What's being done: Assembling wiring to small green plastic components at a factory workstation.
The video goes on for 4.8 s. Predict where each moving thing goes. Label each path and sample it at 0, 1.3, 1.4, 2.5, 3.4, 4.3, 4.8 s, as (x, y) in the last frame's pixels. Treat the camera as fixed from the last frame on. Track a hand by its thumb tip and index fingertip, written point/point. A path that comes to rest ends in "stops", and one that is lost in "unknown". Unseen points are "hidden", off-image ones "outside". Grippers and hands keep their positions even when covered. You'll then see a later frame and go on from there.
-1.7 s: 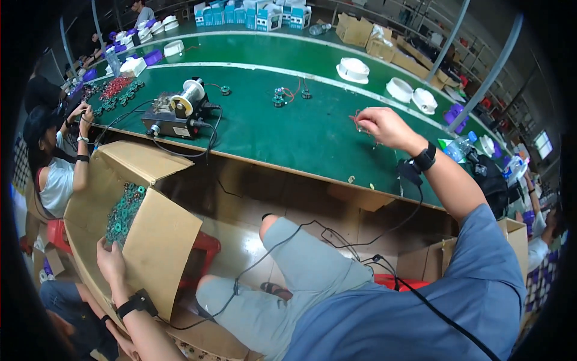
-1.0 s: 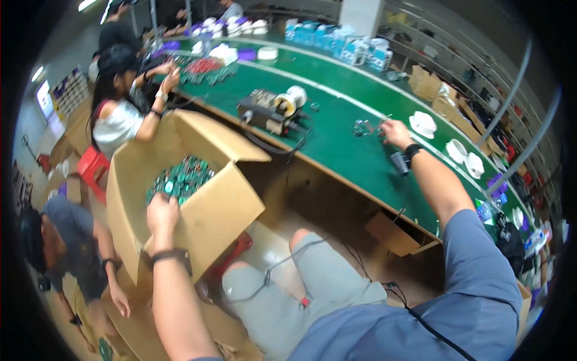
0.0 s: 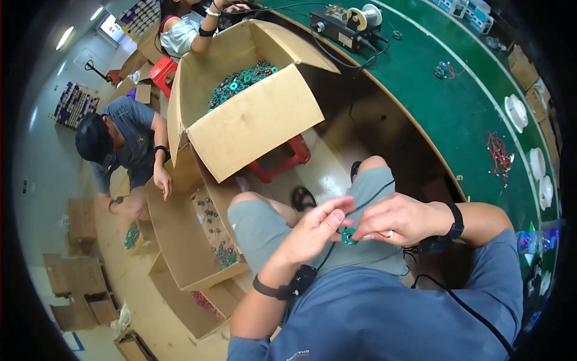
small green ring component: (348, 236) (329, 212) (331, 212) (314, 220) stops
thin red wire lead: (374, 235) (356, 224) (357, 224) hidden hidden hidden hidden
left hand: (342, 211)/(349, 197) (337, 219)/(340, 197) (337, 219)/(341, 196) (325, 230)/(327, 209) (323, 232)/(325, 213) (330, 228)/(330, 211) (325, 227)/(327, 212)
right hand: (369, 234)/(361, 235) (359, 219)/(359, 222) (359, 220)/(359, 223) (361, 228)/(361, 226) (366, 224)/(368, 223) stops

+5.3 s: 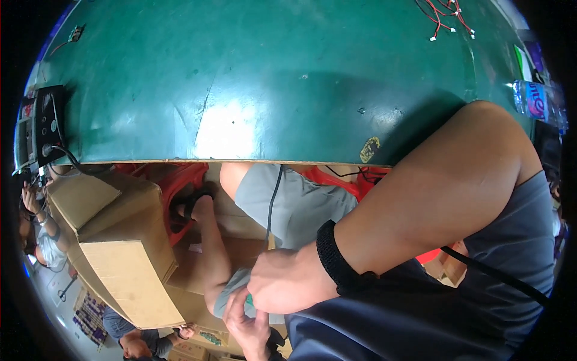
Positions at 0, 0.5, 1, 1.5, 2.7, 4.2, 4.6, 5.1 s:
small green ring component: (250, 299) (242, 300) (251, 296) (246, 286) (244, 297) stops
left hand: (265, 299)/(251, 289) (255, 299)/(236, 289) (268, 299)/(248, 288) (260, 295)/(245, 278) (257, 301)/(241, 284) (259, 304)/(240, 289) stops
right hand: (285, 299)/(287, 292) (272, 296)/(275, 288) (264, 288)/(262, 283) (258, 283)/(261, 287) (270, 287)/(262, 284) (267, 293)/(260, 291) (273, 296)/(265, 294) (266, 288)/(258, 285)

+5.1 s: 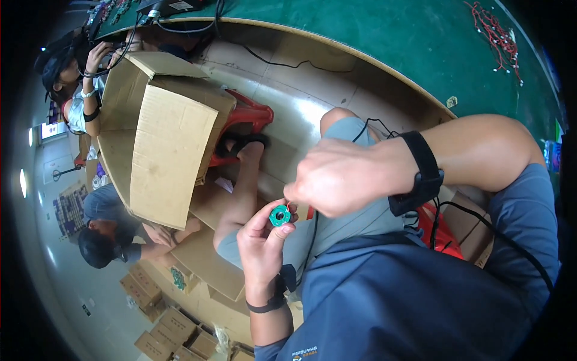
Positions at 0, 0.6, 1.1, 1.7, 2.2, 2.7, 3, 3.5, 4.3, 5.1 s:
right hand: (319, 204)/(311, 199) (318, 211)/(311, 207) (318, 202)/(313, 197) (321, 207)/(318, 203) (322, 209)/(316, 206) (313, 206)/(311, 202) (309, 207)/(311, 203) (301, 212)/(314, 210) (308, 201)/(315, 201) (304, 216)/(316, 214)

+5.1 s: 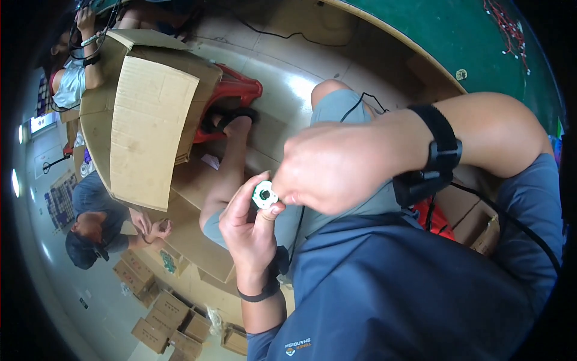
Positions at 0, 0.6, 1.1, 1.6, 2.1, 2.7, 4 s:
small green ring component: (265, 194) (262, 191) (260, 190) (262, 190) (260, 186) (254, 184) (267, 190)
thin red wire lead: hidden hidden (274, 182) (272, 176) (270, 171) (267, 166) hidden
left hand: (281, 199)/(262, 174) (283, 197)/(262, 170) (279, 194)/(260, 169) (278, 196)/(266, 171) (277, 195)/(266, 169) (270, 191)/(257, 166) (281, 193)/(265, 169)
right hand: (295, 192)/(309, 190) (297, 177)/(310, 176) (305, 174)/(313, 169) (310, 182)/(306, 175) (312, 179)/(304, 175) (304, 171)/(302, 163) (314, 182)/(312, 173)

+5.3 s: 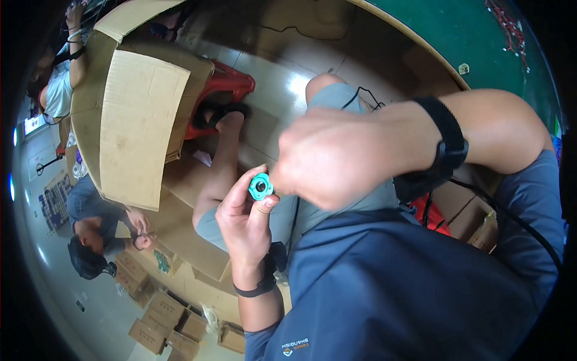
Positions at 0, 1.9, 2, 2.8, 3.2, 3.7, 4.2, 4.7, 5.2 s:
small green ring component: (261, 187) (265, 182) (265, 183) (266, 179) (266, 179) (269, 181) (270, 176) (268, 176) (267, 173)
left hand: (278, 192)/(261, 165) (280, 187)/(262, 162) (280, 187)/(262, 163) (283, 184)/(264, 161) (282, 185)/(262, 163) (284, 183)/(266, 162) (287, 181)/(266, 158) (286, 179)/(266, 158) (284, 176)/(264, 156)
right hand: (312, 170)/(312, 163) (304, 172)/(314, 171) (305, 182)/(315, 181) (308, 151)/(312, 155) (297, 146)/(309, 149) (302, 167)/(314, 168) (310, 181)/(315, 168) (311, 159)/(315, 157) (307, 158)/(312, 158)

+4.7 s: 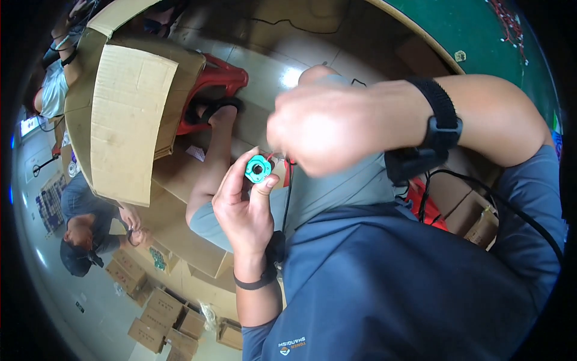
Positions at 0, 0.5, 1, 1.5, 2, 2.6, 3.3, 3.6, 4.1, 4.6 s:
small green ring component: (258, 169) (257, 166) (257, 167) (256, 166) (255, 164) (255, 161) (85, 104) hidden hidden hidden
thin red wire lead: (270, 156) (266, 147) (267, 148) (269, 149) (266, 143) hidden hidden hidden hidden hidden
right hand: (301, 150)/(306, 148) (297, 149)/(302, 149) (291, 152)/(298, 152) (296, 152)/(307, 155) (296, 135)/(302, 138) (297, 141)/(301, 142) (308, 138)/(313, 137) (302, 136)/(311, 135) (305, 113)/(310, 112) unknown

